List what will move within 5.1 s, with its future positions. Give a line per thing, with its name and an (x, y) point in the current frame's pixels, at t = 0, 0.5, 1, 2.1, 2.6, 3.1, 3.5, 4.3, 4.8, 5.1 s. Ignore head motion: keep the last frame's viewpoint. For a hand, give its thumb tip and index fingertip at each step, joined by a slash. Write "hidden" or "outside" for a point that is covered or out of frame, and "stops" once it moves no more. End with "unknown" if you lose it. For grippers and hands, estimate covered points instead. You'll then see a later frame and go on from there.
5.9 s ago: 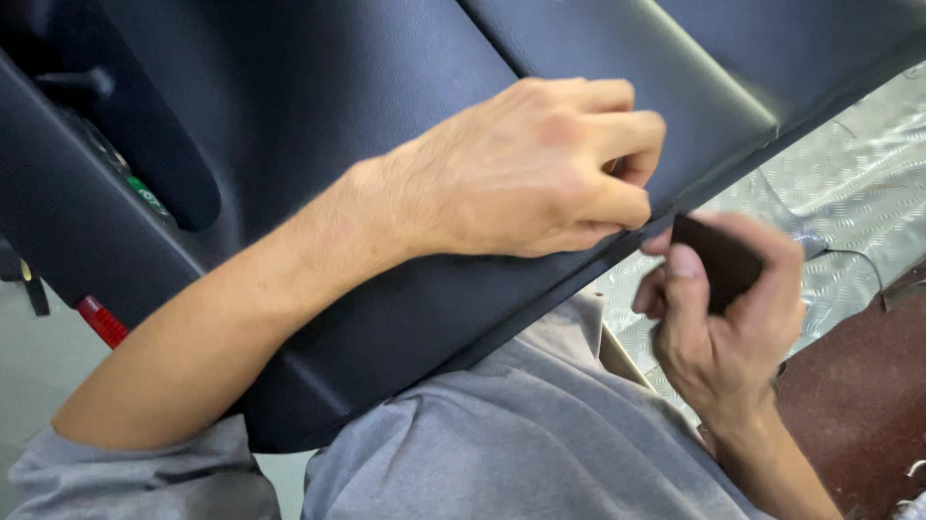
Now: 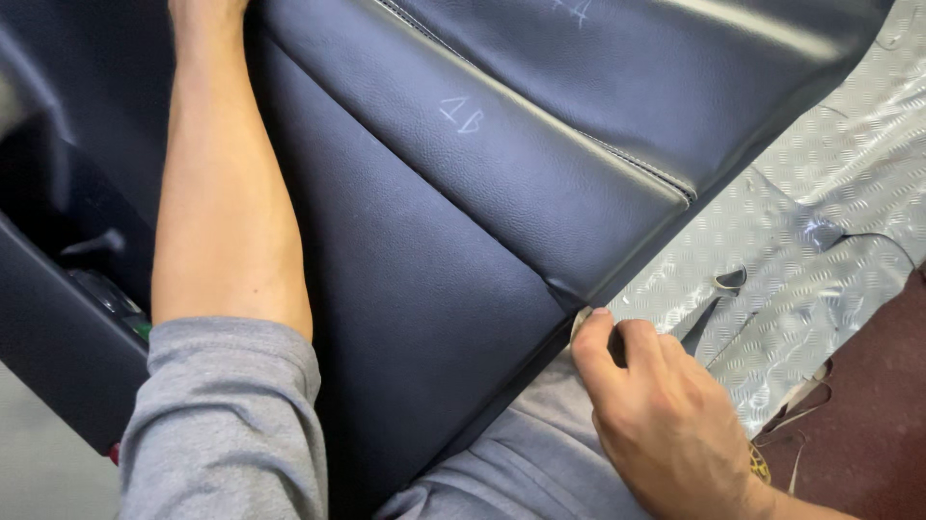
black leather car door panel: hidden hidden (359, 109) (361, 113) (470, 109) (636, 114) (626, 110) (637, 116) (630, 120) (644, 121)
metal scraper with black and yellow handle: (622, 354) (683, 406) (657, 393) (646, 367) (697, 370) (671, 371) (664, 376) (674, 362) (692, 360) (675, 343)
right hand: (616, 370)/(594, 315) (653, 325)/(637, 334) (661, 333)/(636, 340) (641, 282)/(614, 288) (704, 297)/(678, 281) (663, 307)/(633, 296) (653, 310)/(623, 303) (674, 284)/(642, 282) (680, 302)/(648, 284) (673, 293)/(635, 287)

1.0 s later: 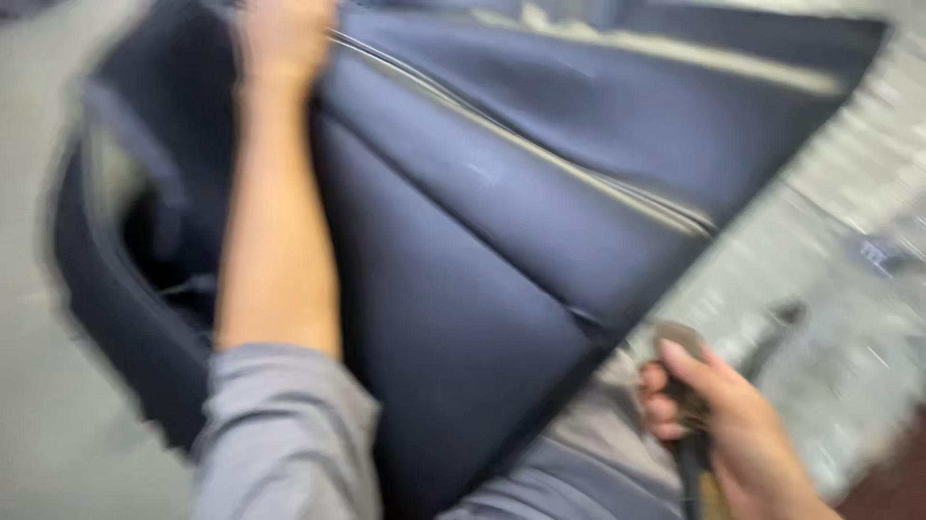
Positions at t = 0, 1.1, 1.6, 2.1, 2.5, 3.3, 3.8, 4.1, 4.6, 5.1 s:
black leather car door panel: (405, 166) (404, 170) (484, 164) (611, 160) (602, 158) (613, 162) (606, 166) (618, 165) (618, 164) (604, 158)
metal scraper with black and yellow handle: (690, 419) (671, 390) (722, 392) (687, 389) (679, 393) (692, 382) (711, 380) (696, 365) (687, 340) (706, 345)
left hand: outside/(310, 5) (103, 262)/(9, 270) (381, 211)/(367, 178) (672, 286)/(687, 242) (667, 286)/(685, 244) (692, 287)/(711, 254) (695, 285)/(714, 240) (704, 283)/(720, 237) (699, 284)/(714, 242) (695, 279)/(710, 239)
right hand: (688, 358)/(666, 366) (658, 306)/(635, 313) (722, 319)/(697, 304) (674, 327)/(646, 318) (663, 330)/(635, 324) (686, 307)/(656, 305) (694, 323)/(663, 308) (689, 316)/(652, 311) (669, 307)/(643, 311) (676, 300)/(651, 310)

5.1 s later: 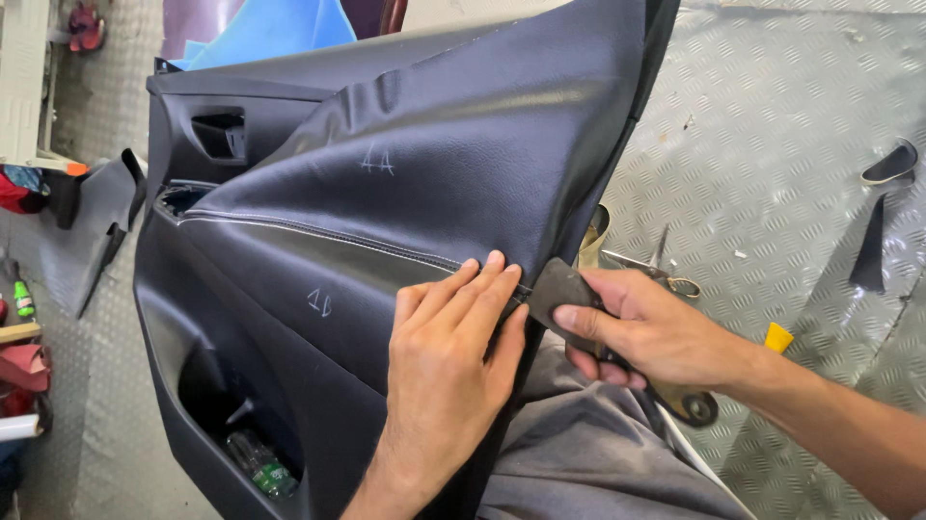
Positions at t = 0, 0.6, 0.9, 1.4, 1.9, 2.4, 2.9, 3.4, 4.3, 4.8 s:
black leather car door panel: (333, 280) (367, 278) (362, 273) (363, 276) (362, 279) (359, 272) (351, 266) (340, 277) (330, 278) (339, 283)
metal scraper with black and yellow handle: (615, 347) (632, 321) (624, 327) (621, 333) (605, 331) (609, 330) (610, 334) (619, 344) (596, 336) (604, 342)
left hand: (520, 313)/(511, 270) (552, 280)/(520, 219) (550, 281)/(518, 220) (553, 275)/(524, 225) (601, 183)/(615, 175) (588, 210)/(594, 195) (580, 245)/(596, 201) (592, 111)/(603, 50) (521, 7)/(514, 31) (528, 7)/(510, 42)
right hand: (559, 313)/(548, 327) (592, 278)/(578, 284) (586, 284)/(568, 285) (590, 281)/(571, 280) (558, 303)/(574, 272) (574, 301)/(563, 273) (573, 282)/(558, 253) (568, 282)/(548, 266) (554, 278)/(538, 267) (568, 282)/(552, 268)

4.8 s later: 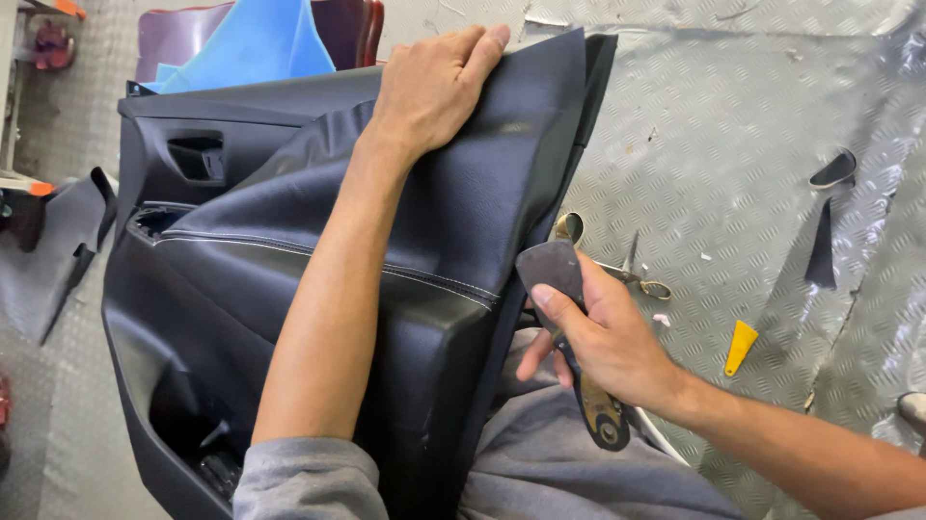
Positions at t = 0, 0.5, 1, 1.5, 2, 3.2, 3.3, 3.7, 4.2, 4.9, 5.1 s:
left hand: (498, 33)/(483, 64) (495, 32)/(489, 48) (499, 29)/(486, 63) (502, 32)/(482, 68) (498, 30)/(479, 67) (514, 47)/(479, 38) (523, 112)/(470, 44) (532, 225)/(513, 101) stops
right hand: (539, 290)/(524, 277) (522, 281)/(510, 279) (527, 284)/(518, 280) (535, 287)/(520, 276) (533, 286)/(521, 276) (523, 286)/(514, 282) (525, 288)/(516, 284) (528, 282)/(512, 259) (554, 281)/(538, 258) (543, 282)/(527, 262) (544, 283)/(529, 263)

